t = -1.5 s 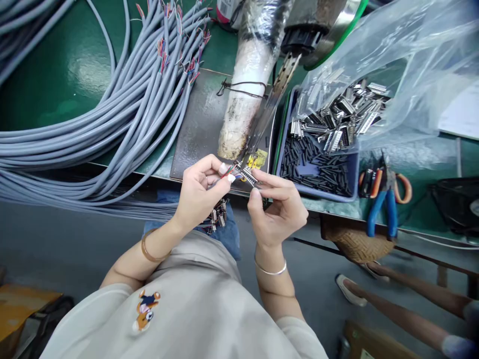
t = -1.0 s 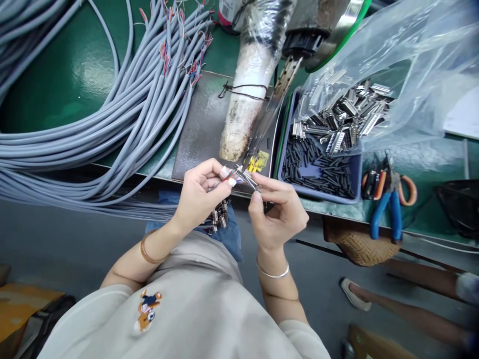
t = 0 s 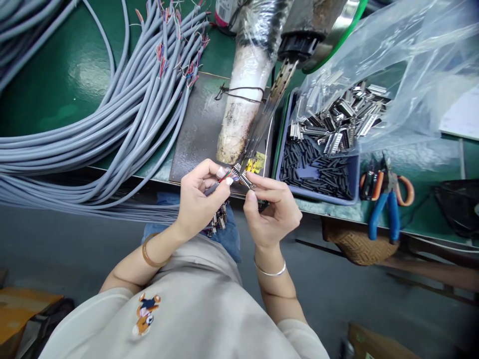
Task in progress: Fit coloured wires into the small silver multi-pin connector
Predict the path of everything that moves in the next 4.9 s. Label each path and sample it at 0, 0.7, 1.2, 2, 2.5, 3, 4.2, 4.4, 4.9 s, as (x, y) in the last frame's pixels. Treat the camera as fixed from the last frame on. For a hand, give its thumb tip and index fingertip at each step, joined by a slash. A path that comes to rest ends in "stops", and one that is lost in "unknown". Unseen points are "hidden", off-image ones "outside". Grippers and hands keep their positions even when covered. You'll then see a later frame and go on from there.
small silver multi-pin connector: (242, 177) (242, 177) (242, 175) (242, 180) (242, 180) (241, 188) (236, 175) stops
left hand: (238, 181)/(224, 182) (238, 179)/(222, 183) (235, 177)/(221, 183) (231, 181)/(227, 186) (231, 181)/(226, 186) (236, 193)/(225, 184) (236, 189)/(229, 187) (238, 187)/(229, 185) (239, 183)/(228, 183)
right hand: (245, 192)/(248, 197) (243, 190)/(246, 197) (241, 187)/(244, 192) (241, 188)/(246, 195) (241, 187)/(244, 196) (244, 198)/(248, 205) (241, 189)/(243, 194) (241, 187)/(243, 192) (239, 184)/(242, 189)

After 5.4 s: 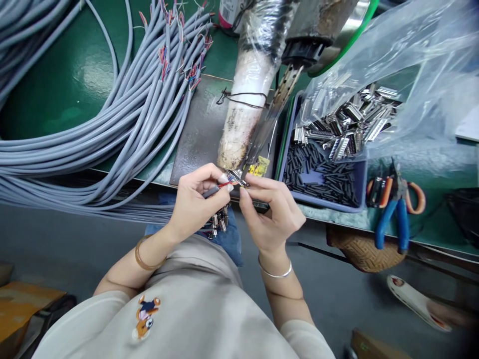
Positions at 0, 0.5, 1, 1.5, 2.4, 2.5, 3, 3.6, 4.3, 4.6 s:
small silver multi-pin connector: (237, 177) (238, 182) (242, 180) (242, 179) (232, 211) (233, 212) (238, 200) (234, 195) (239, 180) (241, 178)
grey cable with coloured wire ends: (220, 186) (220, 190) (223, 184) (223, 184) (215, 206) (217, 207) (218, 202) (217, 199) (224, 186) (225, 183)
left hand: (235, 188)/(228, 188) (235, 193)/(225, 193) (236, 188)/(228, 187) (239, 187)/(229, 187) (238, 217)/(224, 207) (239, 219)/(224, 209) (236, 207)/(220, 198) (231, 202)/(215, 198) (237, 188)/(224, 188) (242, 184)/(224, 186)
right hand: (239, 190)/(241, 195) (278, 203)/(293, 194) (246, 194)/(249, 199) (246, 193)/(249, 199) unknown

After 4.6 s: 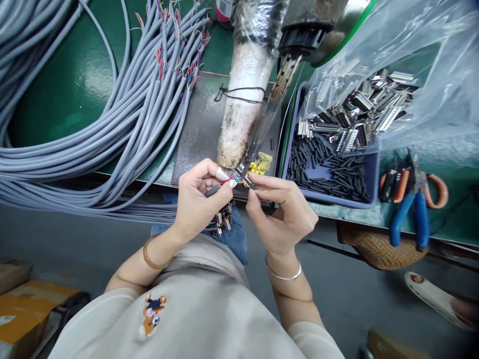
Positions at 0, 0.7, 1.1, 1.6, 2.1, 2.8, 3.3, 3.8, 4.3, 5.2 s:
left hand: (242, 183)/(225, 185) (246, 185)/(224, 185) (246, 193)/(226, 191) (241, 185)/(227, 187) (245, 183)/(227, 185) (247, 185)/(226, 186) (242, 189)/(226, 187) (242, 185)/(227, 186) (240, 186)/(226, 186) (243, 185)/(226, 186)

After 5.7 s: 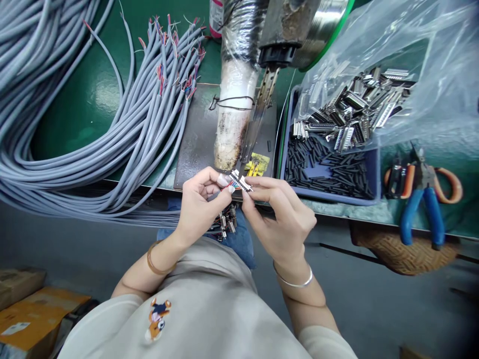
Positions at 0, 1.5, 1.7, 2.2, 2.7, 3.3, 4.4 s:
small silver multi-pin connector: (240, 181) (231, 196) (231, 196) (232, 193) (238, 182) (238, 177) (238, 177)
grey cable with coloured wire ends: (225, 187) (215, 209) (216, 207) (217, 203) (224, 190) (223, 182) (224, 182)
left hand: (239, 189)/(226, 189) (220, 209)/(220, 202) (215, 211)/(215, 207) (222, 207)/(217, 205) (236, 193)/(225, 194) (241, 186)/(226, 188) (245, 184)/(224, 187)
right hand: (245, 193)/(246, 200) (288, 204)/(303, 197) (252, 208)/(256, 208) (240, 209)/(241, 215) (246, 200)/(249, 210) (244, 194)/(246, 201) (244, 190)/(246, 194)

